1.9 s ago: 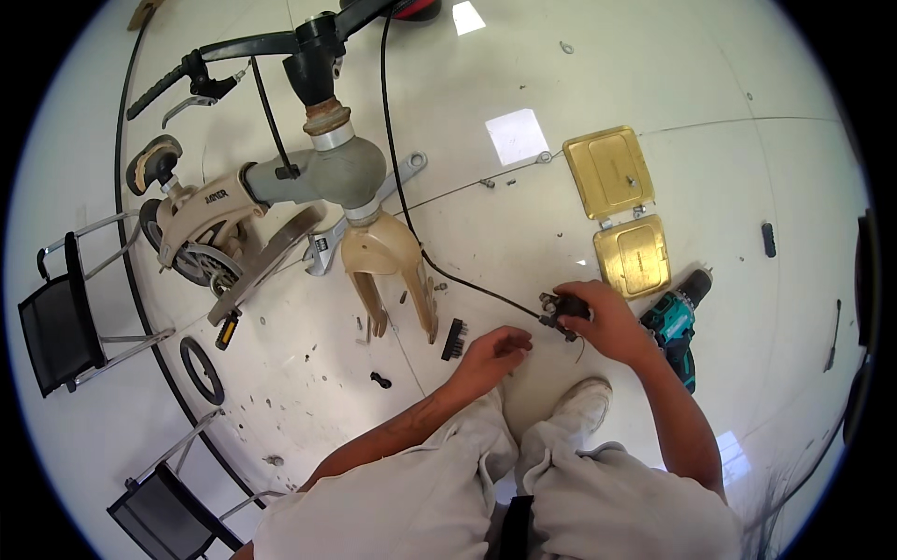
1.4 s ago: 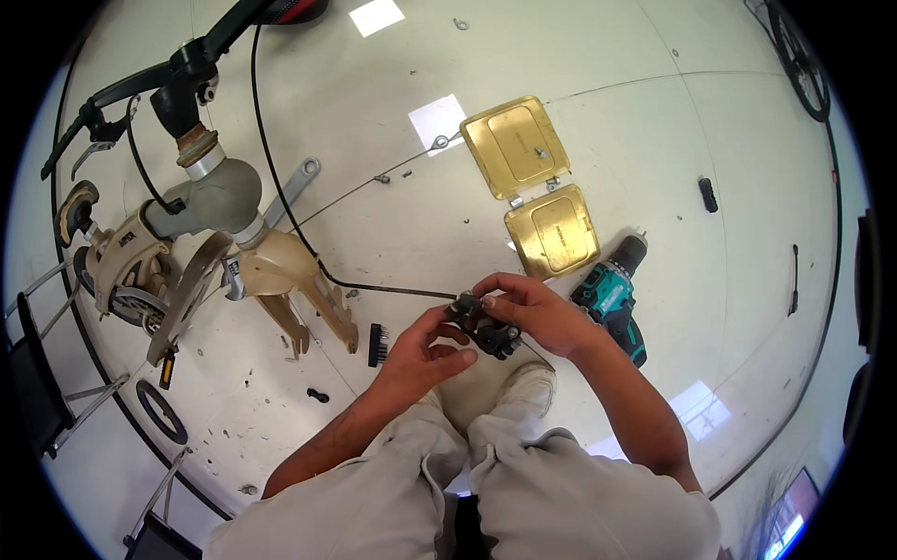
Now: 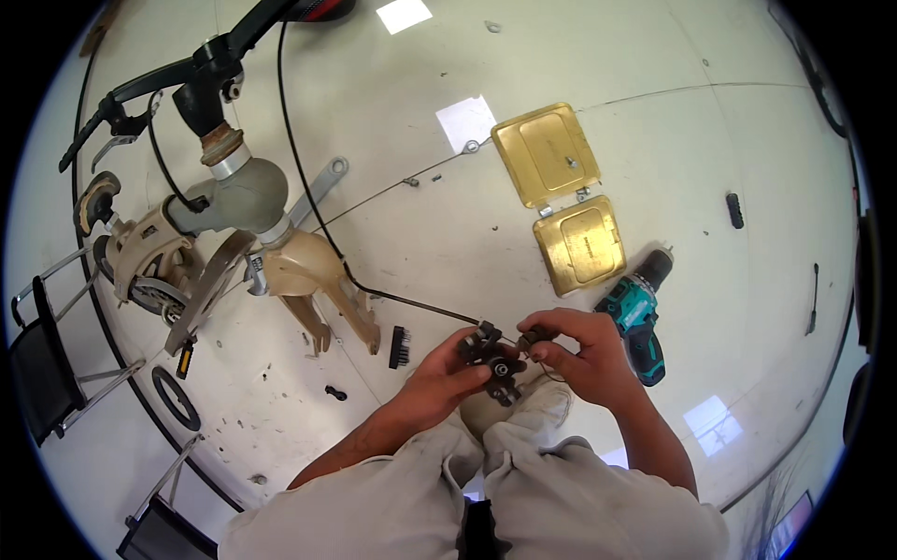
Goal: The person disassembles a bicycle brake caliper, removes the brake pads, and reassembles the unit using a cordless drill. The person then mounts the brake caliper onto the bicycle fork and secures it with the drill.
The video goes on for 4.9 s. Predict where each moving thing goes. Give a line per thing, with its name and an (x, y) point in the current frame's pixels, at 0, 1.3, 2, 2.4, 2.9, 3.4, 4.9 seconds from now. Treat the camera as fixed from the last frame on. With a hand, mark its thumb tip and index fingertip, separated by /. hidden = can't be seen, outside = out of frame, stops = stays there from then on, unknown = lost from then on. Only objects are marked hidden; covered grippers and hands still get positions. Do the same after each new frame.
black brake caliper with cable: (492, 361) (486, 365) (487, 357) (488, 356) (486, 354) (494, 333) (409, 317)
black bicycle handlebar: (217, 57) (217, 57) (217, 57) (217, 57) (217, 57) (217, 57) (242, 52)
left hand: (487, 366)/(496, 337) (463, 375)/(488, 330) (465, 363)/(486, 327) (468, 361)/(484, 318) (472, 356)/(487, 316) (474, 325)/(490, 297) (369, 313)/(390, 277)
right hand: (524, 362)/(520, 334) (529, 367)/(507, 336) (519, 363)/(508, 331) (513, 365)/(506, 332) (520, 379)/(496, 342) (536, 351)/(515, 316) outside

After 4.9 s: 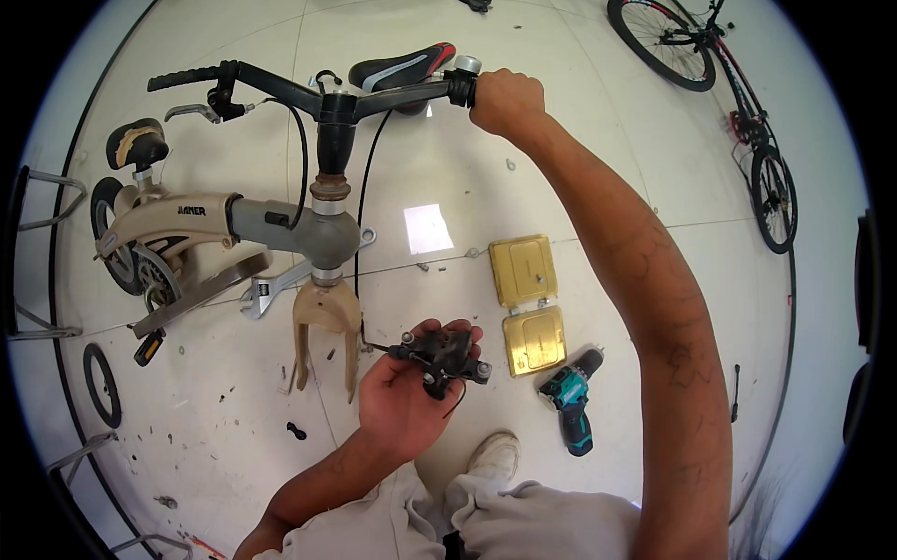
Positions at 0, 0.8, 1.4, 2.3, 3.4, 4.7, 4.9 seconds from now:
black brake caliper with cable: (442, 357) (429, 360) (427, 350) (458, 343) (452, 349) (444, 348) (445, 346)
left hand: (409, 350)/(436, 327) (394, 351)/(426, 325) (399, 349)/(419, 321) (453, 357)/(439, 328) (444, 372)/(432, 343) (444, 370)/(420, 341) (446, 367)/(422, 339)
right hand: (492, 109)/(493, 106) (490, 105)/(493, 103) (465, 151)/(476, 118) (480, 362)/(480, 343) (476, 354)/(476, 341) (472, 370)/(484, 342) (475, 360)/(488, 334)

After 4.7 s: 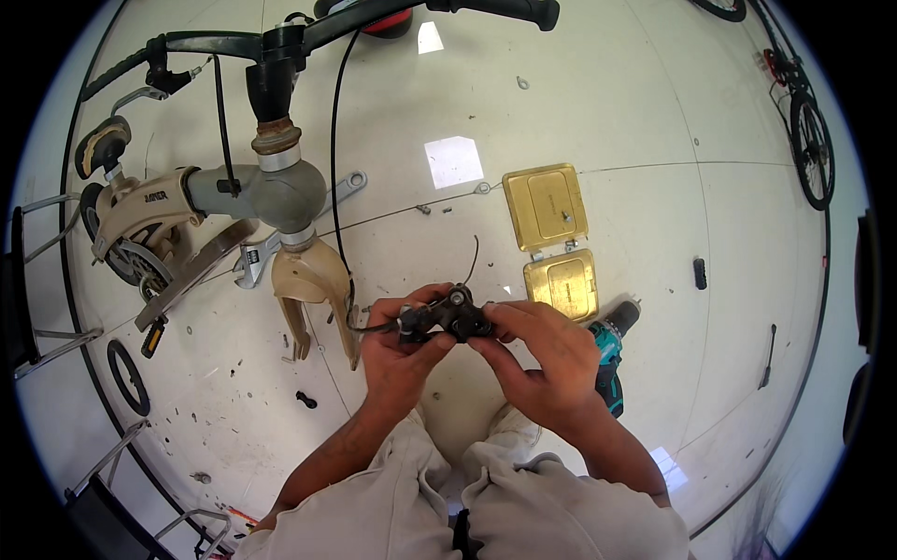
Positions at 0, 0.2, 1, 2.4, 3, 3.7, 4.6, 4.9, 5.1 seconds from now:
black brake caliper with cable: (446, 316) (447, 313) (450, 319) (429, 319) (433, 323) (377, 342) (382, 333) (392, 334) (391, 340)
left hand: (450, 340)/(419, 306) (452, 336)/(422, 302) (450, 342)/(433, 300) (420, 334)/(424, 302) (447, 347)/(428, 306) (332, 372)/(367, 303) (350, 381)/(377, 311) (366, 350)/(374, 314) (363, 339)/(369, 326)
right hand: (479, 345)/(492, 312) (484, 332)/(497, 302) (487, 312)/(492, 305) (449, 354)/(465, 328) (453, 360)/(462, 337) (501, 344)/(529, 271) (414, 367)/(400, 360) (419, 377)/(401, 371) (410, 384)/(394, 375)

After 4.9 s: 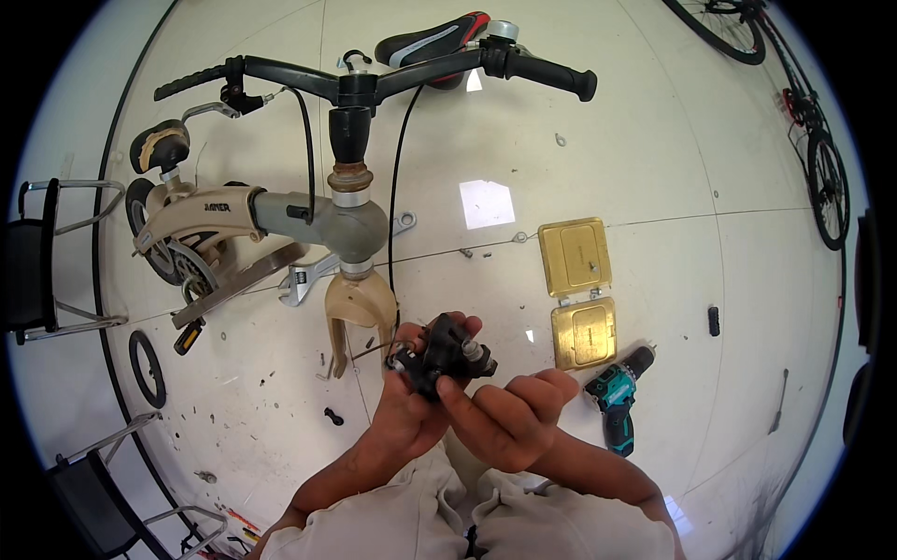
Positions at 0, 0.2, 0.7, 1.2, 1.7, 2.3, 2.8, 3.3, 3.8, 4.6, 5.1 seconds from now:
black brake caliper with cable: (442, 358) (439, 364) (447, 357) (446, 355) (462, 355) (460, 344) (459, 341) (461, 337) (471, 353) (472, 362) (468, 400)
left hand: (419, 370)/(427, 340) (416, 361)/(419, 351) (419, 396)/(433, 335) (403, 378)/(441, 325) (444, 380)/(446, 325) (467, 366)/(447, 324) (473, 371)/(446, 320) (477, 367)/(448, 319) (490, 381)/(459, 326) (491, 395)/(463, 330) (471, 440)/(466, 363)
right hand: (459, 398)/(447, 389) (450, 403)/(441, 392) (457, 384)/(457, 388) (449, 392)/(492, 374) (455, 385)/(500, 325) (484, 357)/(478, 307) (478, 354)/(474, 304) (497, 340)/(481, 292) (528, 105)/(530, 56) (516, 75)/(517, 72) (547, 51)/(562, 75)

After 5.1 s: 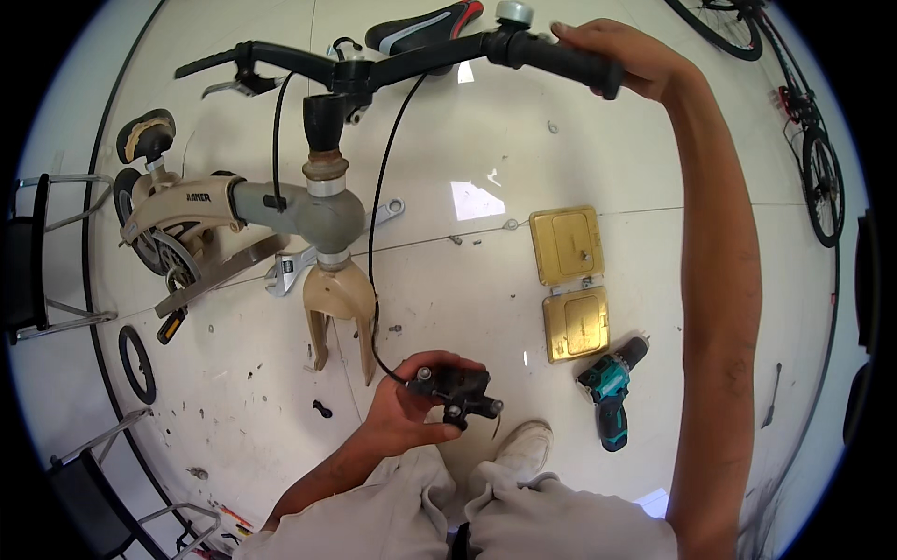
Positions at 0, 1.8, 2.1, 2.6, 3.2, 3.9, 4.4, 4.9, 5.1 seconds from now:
black brake caliper with cable: (457, 392) (445, 419) (449, 417) (460, 375) (454, 392) (456, 400) (450, 407) (442, 408) (442, 408)
black bicycle handlebar: (353, 73) (348, 88) (273, 92) stops
left hand: (459, 435)/(455, 354) (442, 465)/(456, 383) (444, 461)/(456, 381) (478, 395)/(470, 351) (434, 410)/(444, 356) (425, 403)/(453, 379) (415, 399)/(459, 359) (409, 404)/(454, 352) (411, 406)/(452, 350)
right hand: (543, 30)/(559, 57) (568, 51)/(565, 60) (593, 25)/(585, 9) (483, 416)/(482, 387) (489, 384)/(475, 369) (494, 416)/(479, 393) (482, 434)/(475, 404) (481, 432)/(470, 411) (481, 432)/(469, 411)

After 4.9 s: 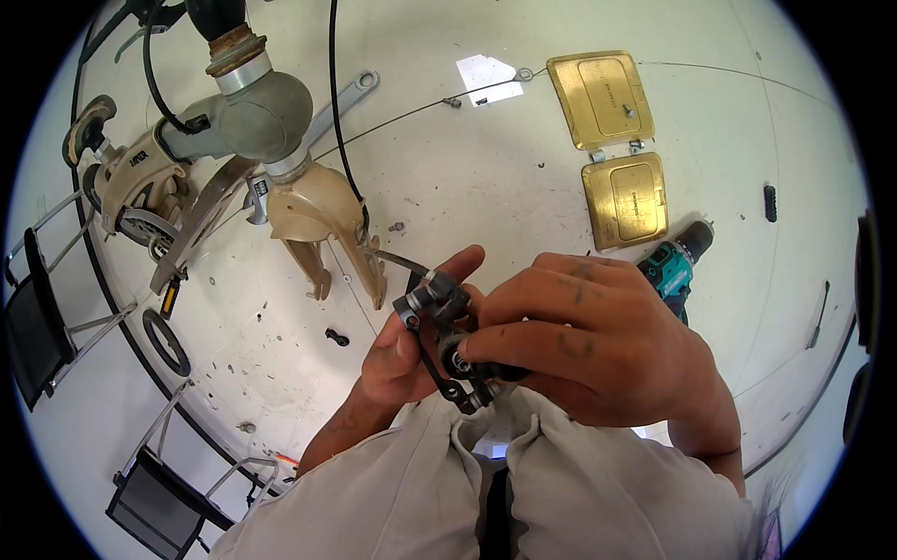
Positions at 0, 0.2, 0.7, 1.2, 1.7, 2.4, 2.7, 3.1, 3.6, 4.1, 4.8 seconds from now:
black brake caliper with cable: (448, 339) (448, 338) (439, 338) (445, 331) (446, 326) (452, 319) (464, 321) (456, 329) (452, 331) (451, 334) (469, 314)
left hand: (397, 341)/(465, 250) (400, 344)/(462, 247) (389, 346)/(450, 245) (410, 352)/(458, 246) (411, 359)/(460, 249) (400, 340)/(471, 259) (414, 318)/(484, 257) (410, 330)/(473, 255) (407, 348)/(463, 248) (417, 357)/(461, 249) (441, 334)/(469, 245)
right hand: (508, 371)/(484, 348) (509, 371)/(483, 348) (501, 377)/(478, 362) (509, 370)/(480, 358) (509, 370)/(476, 355) (504, 358)/(483, 336) (523, 365)/(496, 338) (515, 374)/(488, 353) (515, 378)/(509, 362) (504, 376)/(481, 359) (528, 353)/(507, 330)

